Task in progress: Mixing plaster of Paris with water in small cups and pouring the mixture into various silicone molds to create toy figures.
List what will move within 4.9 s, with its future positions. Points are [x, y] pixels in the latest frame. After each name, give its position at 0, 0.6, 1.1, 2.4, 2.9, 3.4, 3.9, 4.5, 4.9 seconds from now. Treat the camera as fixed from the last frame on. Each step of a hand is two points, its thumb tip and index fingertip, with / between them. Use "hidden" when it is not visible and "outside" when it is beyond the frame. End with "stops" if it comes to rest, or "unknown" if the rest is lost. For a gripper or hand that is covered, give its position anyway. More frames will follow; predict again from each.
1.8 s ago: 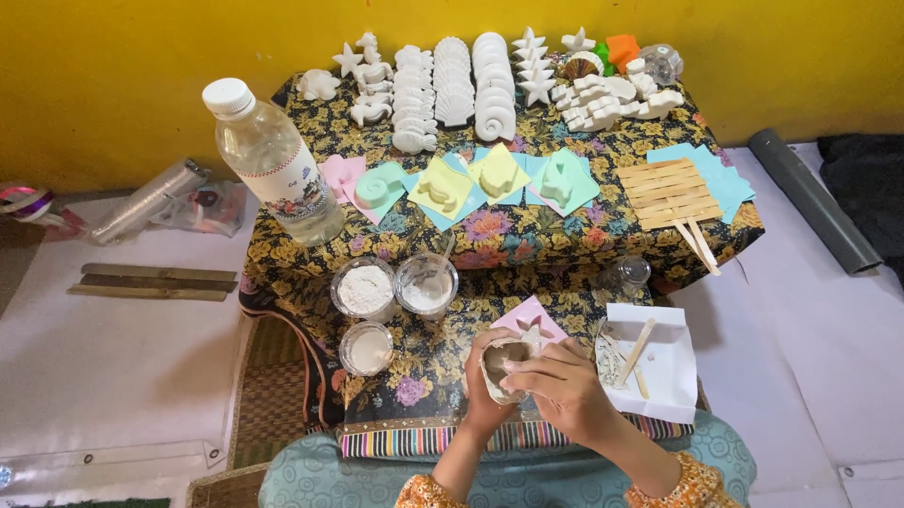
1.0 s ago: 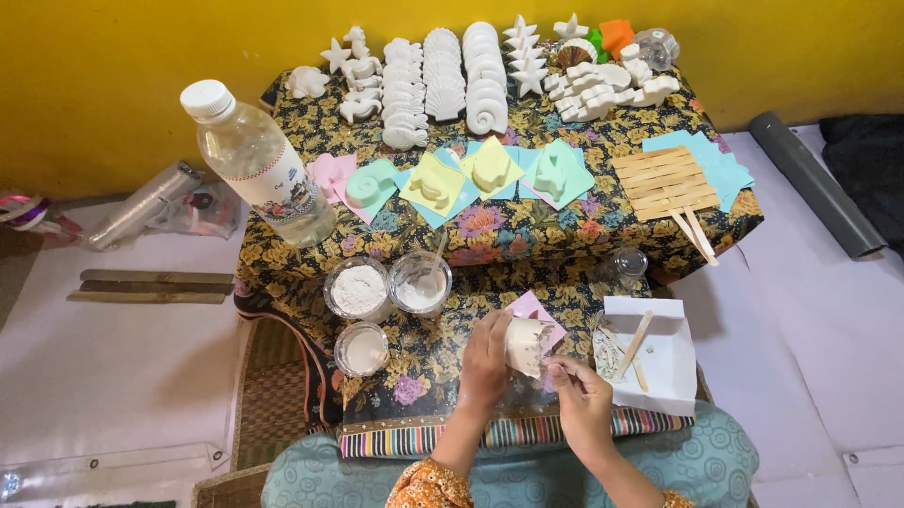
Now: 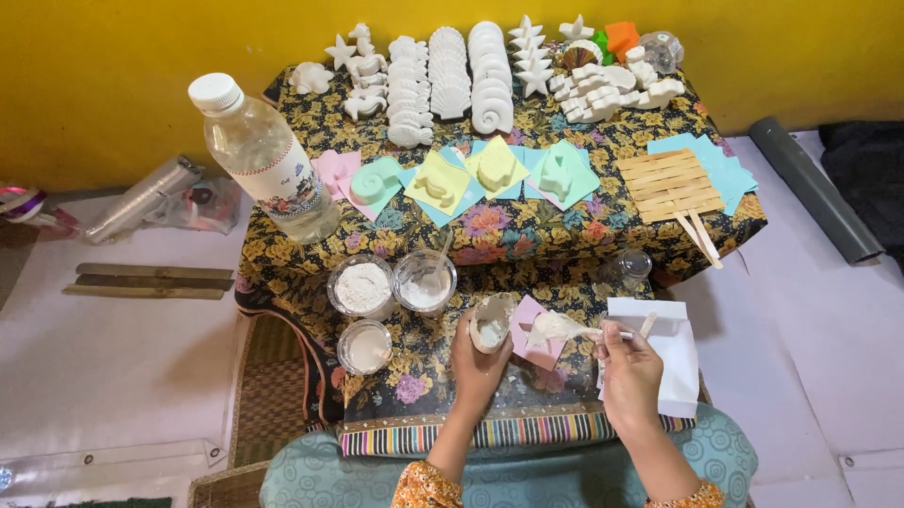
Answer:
plaster-coated clear mixing cup: [492, 325] [490, 336] [488, 339] [484, 338] [464, 349] stops
wooden stirring stick: [582, 332] [544, 332] [546, 329] [545, 329] [542, 329] hidden hidden [563, 337] [551, 334]
left hand: [511, 343]/[484, 307] [515, 350]/[489, 316] [511, 348]/[490, 318] [512, 350]/[487, 323] [503, 362]/[434, 329] [532, 330]/[535, 326] [547, 343]/[543, 337] [528, 314]/[530, 310] [524, 316]/[528, 315]
right hand: [611, 331]/[604, 327] [563, 330]/[548, 331] [557, 322]/[547, 325] [555, 327]/[548, 330] [551, 331]/[552, 320] [515, 341]/[517, 330] [364, 351]/[379, 353] [587, 340]/[579, 336] [565, 339]/[553, 338]

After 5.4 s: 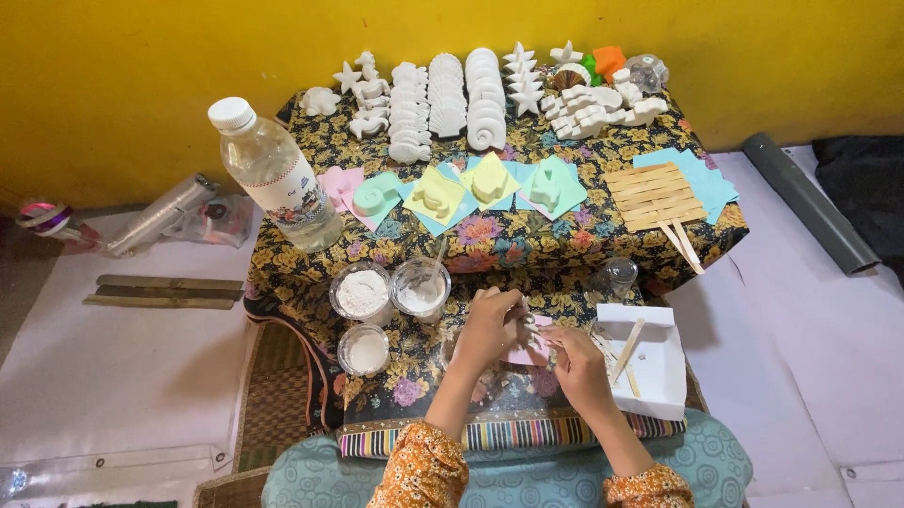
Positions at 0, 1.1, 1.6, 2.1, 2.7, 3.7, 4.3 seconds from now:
wooden stirring stick: [540, 332] [535, 332] [547, 324] [559, 313] [552, 316] stops
pink silicone starfish mold: [530, 340] [512, 313] stops
left hand: [521, 313]/[520, 314] [448, 352]/[449, 327] [453, 344]/[441, 325] [540, 382]/[535, 371] [520, 343]/[526, 358] stops
right hand: [554, 337]/[544, 338] [547, 340]/[537, 327] [557, 323]/[558, 316] [569, 303]/[568, 300] [560, 302]/[558, 306] [551, 312]/[556, 310] [559, 304]/[563, 306]

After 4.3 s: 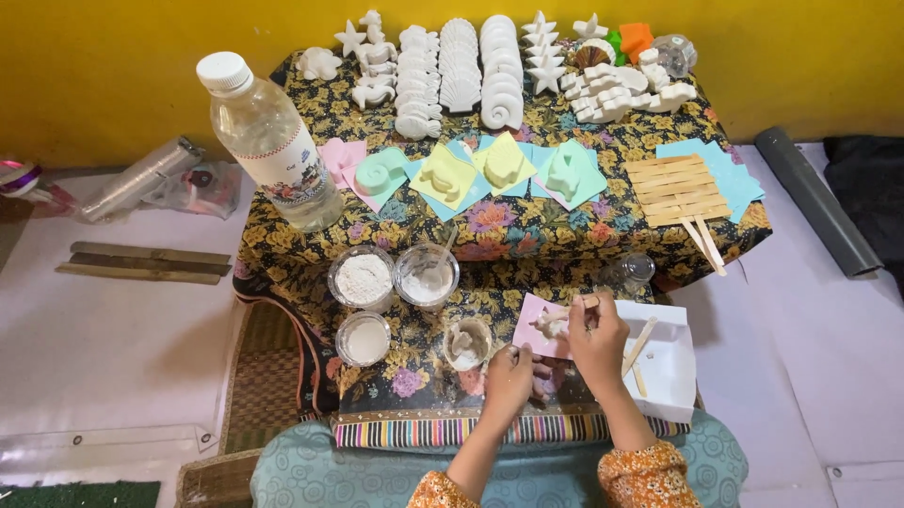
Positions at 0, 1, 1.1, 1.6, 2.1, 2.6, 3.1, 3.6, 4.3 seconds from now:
plaster-coated clear mixing cup: [466, 343] [466, 343] [466, 343] [466, 343] [466, 343] [466, 343] [466, 343] [466, 343] [441, 346]
wooden stirring stick: [562, 313] [579, 312] [574, 320] [573, 332] [585, 321] [513, 349] [492, 408] stops
pink silicone starfish mold: [545, 326] [545, 326] [545, 326] [545, 326] [545, 326] [545, 326] [555, 339] [547, 357] [546, 352]
left hand: [527, 348]/[536, 359] [535, 354]/[546, 368] [531, 347]/[539, 361] [529, 356]/[526, 347] [526, 344]/[515, 323] [530, 356]/[540, 341] [526, 337]/[532, 331] [527, 377]/[498, 347] [466, 366]/[430, 334]
right hand: [575, 304]/[580, 306] [596, 297]/[597, 303] [587, 300]/[589, 302] [588, 300]/[589, 302] [590, 312]/[595, 309] [501, 325]/[501, 325] [576, 317]/[572, 301] [577, 318]/[570, 289] [548, 357]/[553, 340]

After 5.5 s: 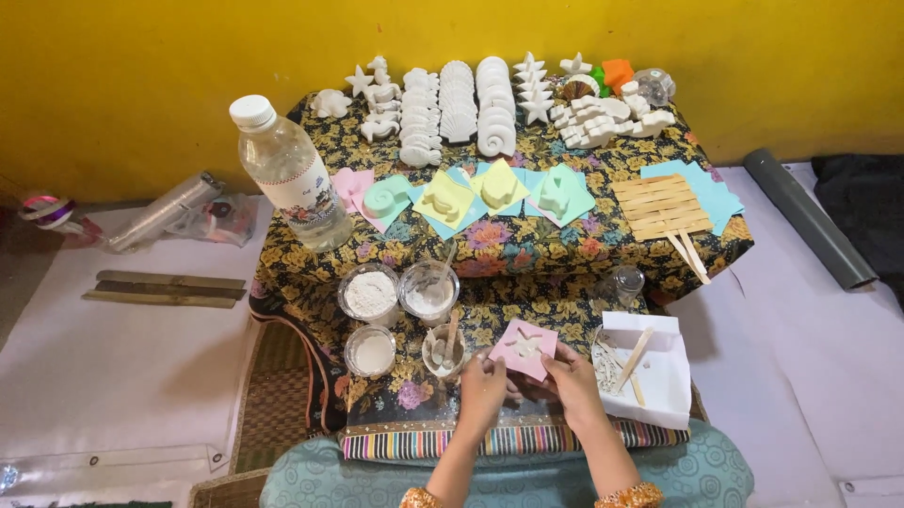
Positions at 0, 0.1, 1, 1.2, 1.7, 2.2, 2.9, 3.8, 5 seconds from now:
plaster-coated clear mixing cup: [445, 351] [445, 351] [445, 351] [445, 351] [445, 351] [445, 351] [445, 351] [445, 361] [429, 363]
wooden stirring stick: [452, 334] [452, 334] [452, 334] [452, 334] [452, 334] [452, 334] [452, 334] [427, 337] [429, 348]
pink silicone starfish mold: [524, 349] [524, 349] [524, 350] [523, 349] [522, 343] [522, 347] [519, 346] [475, 360] [475, 360]
left hand: [502, 362]/[495, 348] [498, 356]/[493, 347] [503, 359]/[505, 342] [502, 364]/[500, 349] [495, 354]/[479, 335] [511, 382]/[501, 346] [503, 370]/[482, 339] [465, 373]/[435, 343] [451, 368]/[422, 344]
right hand: [545, 360]/[544, 342] [545, 360]/[544, 345] [544, 361]/[548, 360] [545, 361]/[552, 366] [540, 367]/[542, 373] [552, 349]/[556, 342] [539, 368]/[547, 348] [464, 335]/[471, 326] [325, 239]/[349, 157]

